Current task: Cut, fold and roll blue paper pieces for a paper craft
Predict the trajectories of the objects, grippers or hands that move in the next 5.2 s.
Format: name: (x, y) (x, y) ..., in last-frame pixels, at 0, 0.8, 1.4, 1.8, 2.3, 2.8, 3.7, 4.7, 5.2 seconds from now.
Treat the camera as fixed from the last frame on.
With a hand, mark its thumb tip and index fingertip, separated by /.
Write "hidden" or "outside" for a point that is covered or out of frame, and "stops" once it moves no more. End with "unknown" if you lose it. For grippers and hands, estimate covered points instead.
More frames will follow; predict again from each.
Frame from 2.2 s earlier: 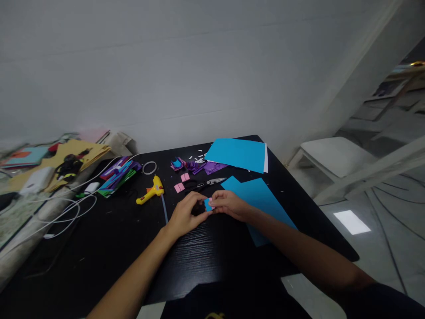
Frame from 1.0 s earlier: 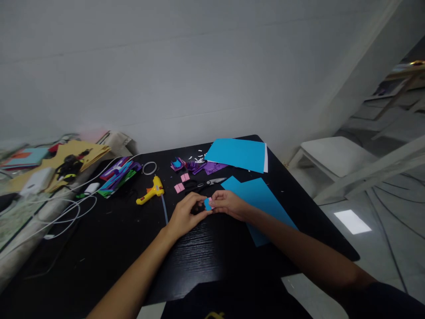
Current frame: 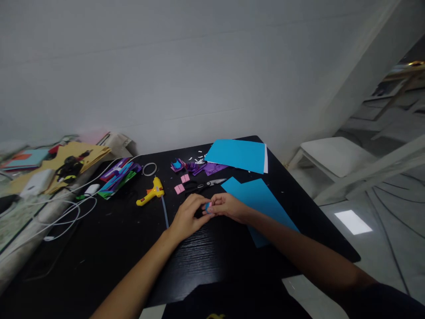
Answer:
left hand: (212, 213)/(212, 203) (211, 211)/(212, 206) (213, 215)/(215, 211) (213, 217)/(215, 212) (211, 214)/(212, 208) (209, 211)/(211, 209) (207, 207)/(207, 204) (210, 212)/(210, 209) (209, 212)/(210, 211)
right hand: (208, 210)/(211, 206) (207, 206)/(212, 207) (206, 219)/(203, 202) (207, 224)/(202, 204) (207, 209)/(207, 204) (207, 206)/(213, 207) (209, 196)/(207, 201) (208, 206)/(207, 201) (209, 208)/(208, 203)

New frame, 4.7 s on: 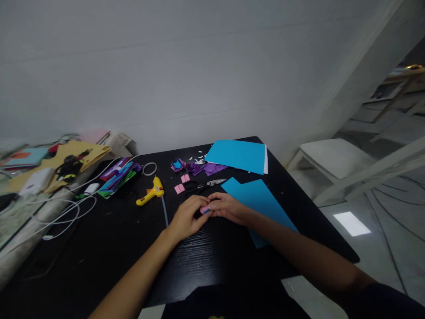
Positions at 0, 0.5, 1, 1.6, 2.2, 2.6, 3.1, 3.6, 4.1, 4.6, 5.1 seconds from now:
left hand: (210, 213)/(210, 209) (209, 213)/(209, 211) (206, 213)/(204, 217) (214, 224)/(210, 218) (212, 217)/(208, 215) (211, 216)/(210, 213) (211, 215)/(211, 209) (212, 214)/(211, 210) (210, 212)/(210, 205) (214, 217)/(212, 204) (210, 212)/(209, 207)
right hand: (208, 207)/(207, 201) (209, 209)/(207, 203) (206, 208)/(205, 206) (208, 215)/(203, 208) (208, 209)/(212, 207) stops

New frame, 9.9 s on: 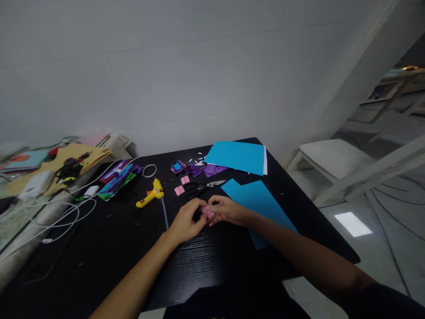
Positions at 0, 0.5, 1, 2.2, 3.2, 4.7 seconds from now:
left hand: (205, 214)/(208, 211) (207, 215)/(209, 211) (208, 213)/(209, 214) (205, 209)/(207, 206) (209, 214)/(212, 200) (210, 214)/(211, 200)

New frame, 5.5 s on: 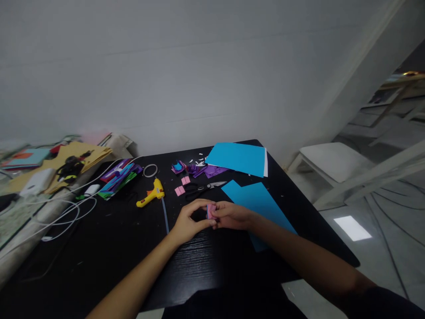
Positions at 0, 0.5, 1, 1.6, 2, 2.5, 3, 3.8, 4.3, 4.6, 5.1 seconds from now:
small folded pink and blue paper piece: (211, 212) (210, 212) (210, 214) (208, 209) (177, 188) stops
long blue paper strip: (245, 212) (245, 212) (245, 212) (245, 212) (245, 212) (245, 212) (247, 213) (243, 208) (244, 206) (239, 200) (209, 242)
left hand: (216, 221)/(215, 205) (215, 219)/(214, 207) (217, 223)/(215, 205) (212, 217)/(211, 203) (178, 191)/(175, 186) (180, 194)/(179, 187) (208, 201)/(206, 208) (212, 208)/(202, 220) (212, 209)/(203, 221) (207, 204)/(210, 207) (209, 204)/(202, 216)
right hand: (211, 213)/(211, 217) (210, 214)/(211, 216) (210, 216)/(212, 218) (212, 209)/(206, 211) (210, 205)/(204, 210) (226, 193)/(224, 188) (236, 198)/(239, 185) (232, 187)/(232, 178) (236, 183)/(235, 175) (229, 183)/(229, 173) (209, 207)/(209, 195)

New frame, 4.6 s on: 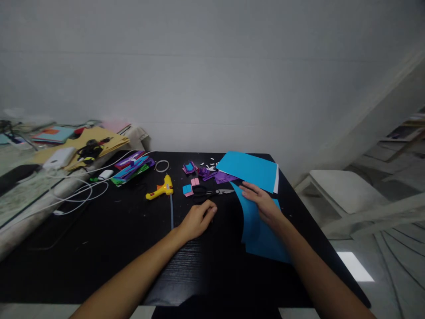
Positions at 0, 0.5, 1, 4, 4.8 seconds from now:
long blue paper strip: (250, 211) (217, 247) (216, 244) (202, 246) (201, 248)
left hand: (216, 208)/(217, 213) (217, 209)/(208, 220) (210, 199)/(213, 212) (224, 221)/(225, 210) (224, 223)/(224, 211)
right hand: (240, 192)/(239, 182) (217, 211)/(217, 200) (219, 207)/(222, 208) unknown

